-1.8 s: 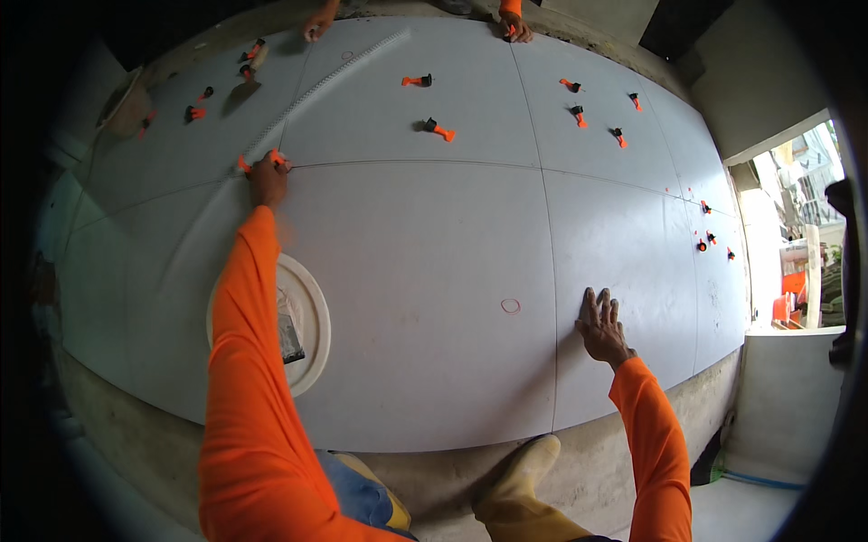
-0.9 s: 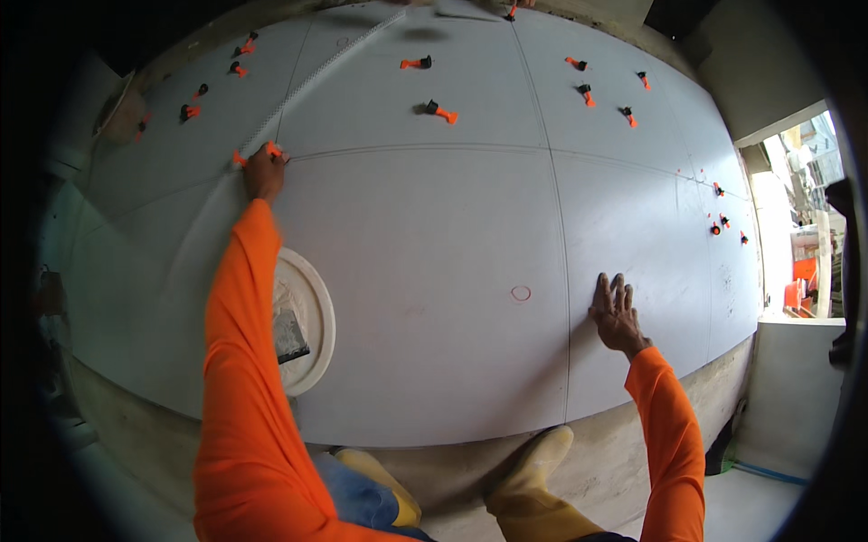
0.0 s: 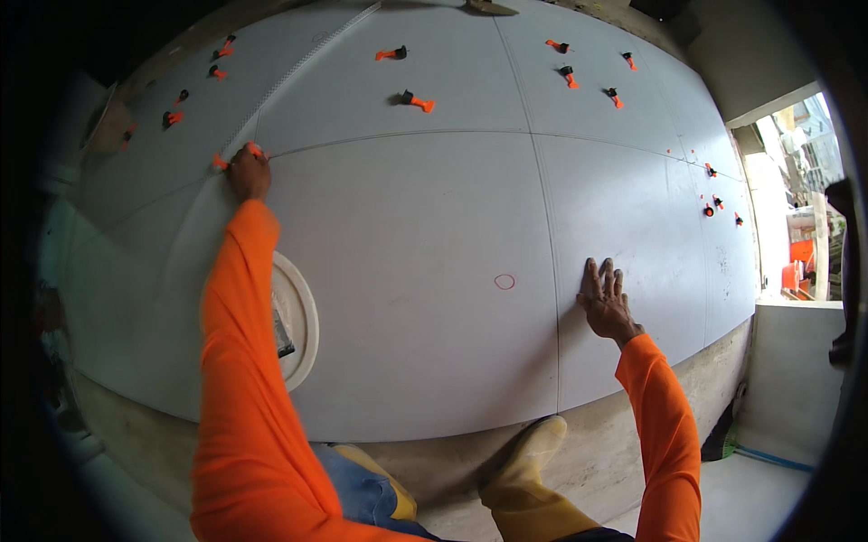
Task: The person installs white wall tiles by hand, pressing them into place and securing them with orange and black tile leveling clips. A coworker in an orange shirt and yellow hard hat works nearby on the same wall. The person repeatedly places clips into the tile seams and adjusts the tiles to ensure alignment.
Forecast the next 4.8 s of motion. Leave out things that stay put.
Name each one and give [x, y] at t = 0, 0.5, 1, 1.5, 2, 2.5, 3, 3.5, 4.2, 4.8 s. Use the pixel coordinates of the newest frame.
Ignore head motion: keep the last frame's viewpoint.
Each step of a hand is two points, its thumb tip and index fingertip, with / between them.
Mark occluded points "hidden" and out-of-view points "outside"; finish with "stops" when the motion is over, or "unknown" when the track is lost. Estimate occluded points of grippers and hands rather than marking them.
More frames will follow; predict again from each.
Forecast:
orange and black tile leveling clip: [255, 150] [252, 152] [256, 150] [253, 150] [256, 156] [256, 156] [256, 156] [256, 156] [280, 149] [278, 152]
left hand: [265, 153]/[256, 153] [262, 156]/[251, 151] [263, 153]/[257, 153] [265, 153]/[254, 153] [248, 190]/[237, 172] [191, 372]/[179, 359] [194, 276]/[189, 274] [199, 262]/[200, 267] stops

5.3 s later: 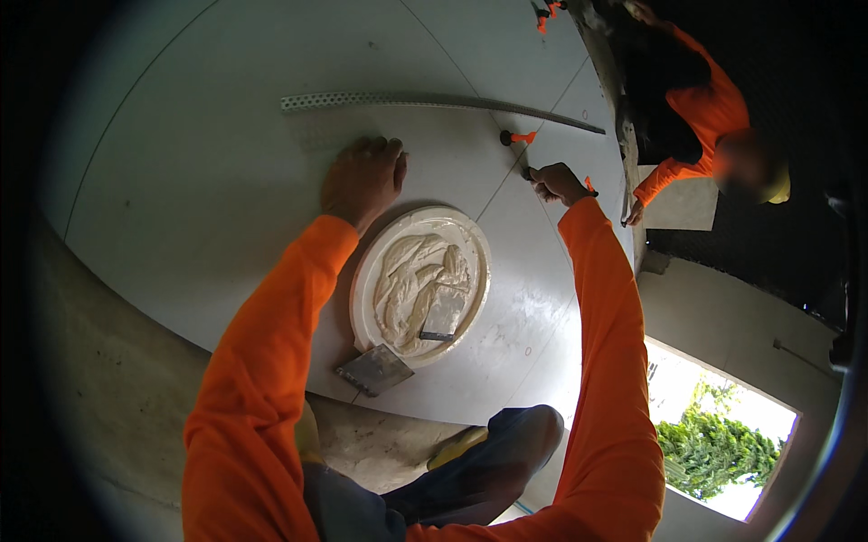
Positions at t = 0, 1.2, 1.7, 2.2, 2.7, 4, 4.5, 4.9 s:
right hand: [530, 169]/[535, 186] [525, 168]/[539, 185] [519, 166]/[539, 186] [516, 159]/[534, 181] [515, 168]/[535, 185] [527, 171]/[531, 179] [530, 173]/[535, 176] [524, 159]/[535, 185]

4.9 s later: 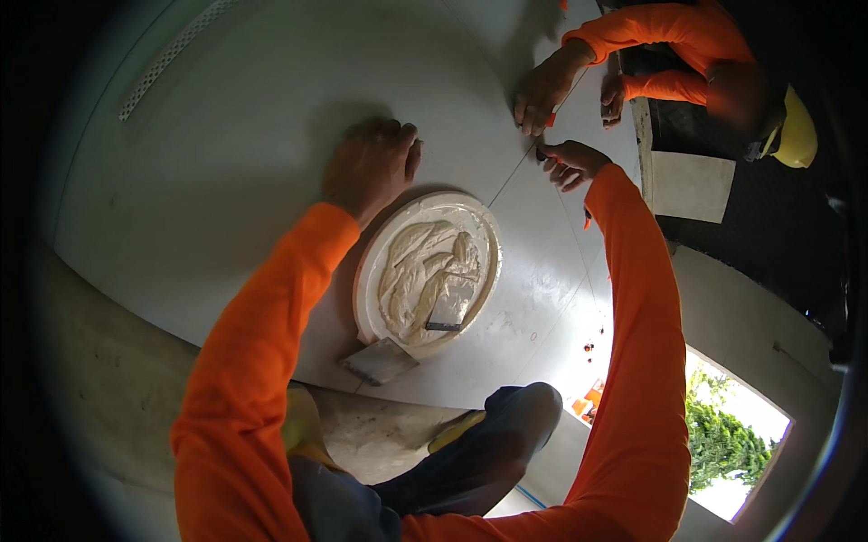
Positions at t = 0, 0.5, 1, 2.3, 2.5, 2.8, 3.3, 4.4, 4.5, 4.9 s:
left hand: [415, 144]/[401, 147] [417, 141]/[400, 145] [414, 143]/[400, 147] [416, 142]/[400, 145] [419, 143]/[403, 146] [418, 142]/[402, 143] [415, 141]/[400, 144] [413, 141]/[394, 141] [412, 138]/[392, 139] [404, 137]/[383, 137]
right hand: [540, 140]/[550, 167] [539, 157]/[554, 166] [538, 153]/[545, 163] [557, 156]/[558, 149] [542, 158]/[547, 149] [542, 161]/[550, 145] [547, 159]/[551, 150] [507, 262]/[534, 242] [506, 261]/[533, 240] [502, 255]/[529, 238]

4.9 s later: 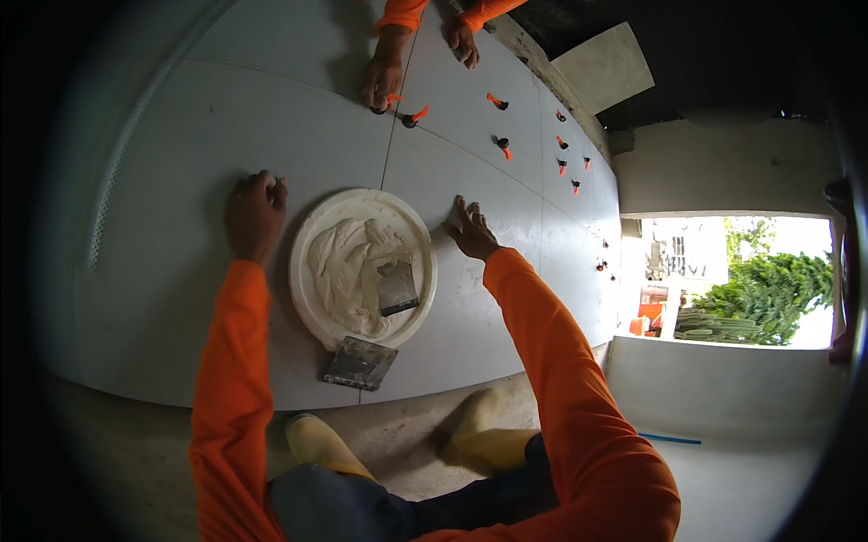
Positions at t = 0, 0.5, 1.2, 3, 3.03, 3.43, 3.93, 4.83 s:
left hand: [281, 180]/[269, 189] [252, 168]/[239, 173] [250, 166]/[239, 176] [256, 166]/[242, 178] [256, 166]/[242, 177] [256, 165]/[242, 177] [254, 164]/[241, 176] [251, 159]/[241, 171]
right hand: [443, 226]/[461, 198] [438, 223]/[454, 199] [434, 199]/[439, 175] [421, 176]/[422, 154] [424, 180]/[425, 157] [431, 186]/[432, 171] [430, 181]/[432, 169] [399, 142]/[398, 117]

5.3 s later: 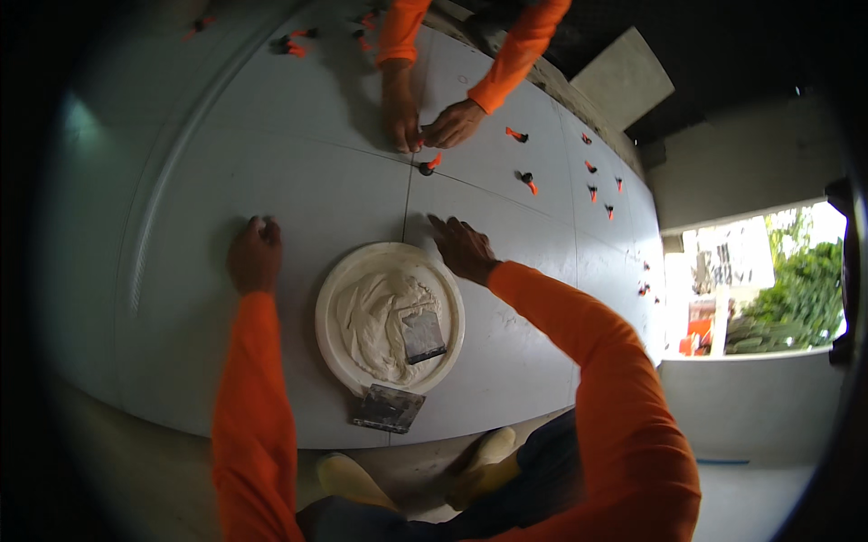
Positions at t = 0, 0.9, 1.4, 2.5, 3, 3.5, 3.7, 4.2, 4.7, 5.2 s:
orange and black tile leveling clip: [418, 140] [418, 140] [418, 140] [426, 160] stops
left hand: [272, 220]/[263, 228] [255, 220]/[240, 231] [265, 221]/[251, 231] [281, 219]/[279, 223] stops
right hand: [437, 242]/[433, 217] [463, 277]/[457, 253] [454, 216]/[457, 199] [421, 157]/[433, 148] [431, 166]/[439, 155] [425, 167]/[442, 158] [432, 165]/[433, 158] [433, 163]/[439, 156] [425, 164]/[424, 156] [430, 169]/[435, 154]

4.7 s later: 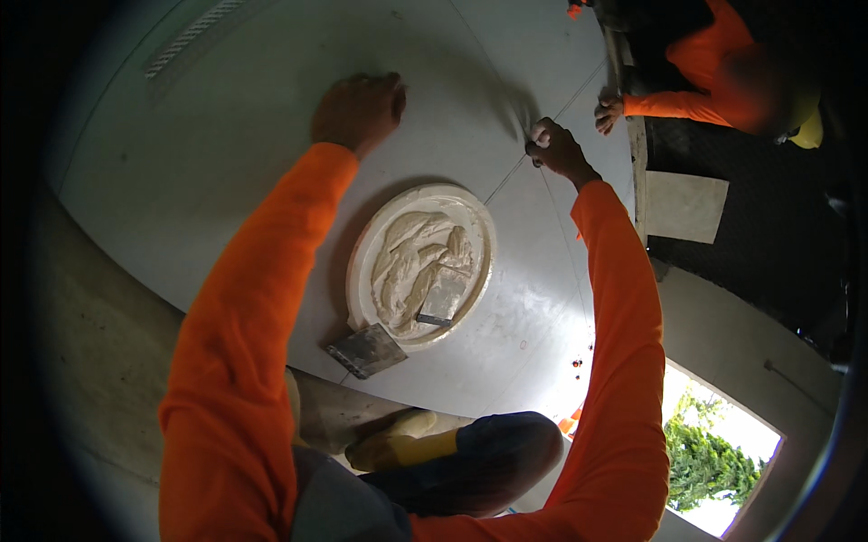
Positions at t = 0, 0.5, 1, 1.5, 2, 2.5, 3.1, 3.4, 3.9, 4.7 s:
right hand: [529, 149]/[533, 141] [529, 156]/[540, 147] [532, 142]/[540, 134] [534, 153]/[528, 143] [540, 154]/[534, 144] [535, 149]/[541, 143] [536, 151]/[542, 145] [535, 141]/[540, 143] [546, 154]/[543, 147] [551, 152]/[549, 147]

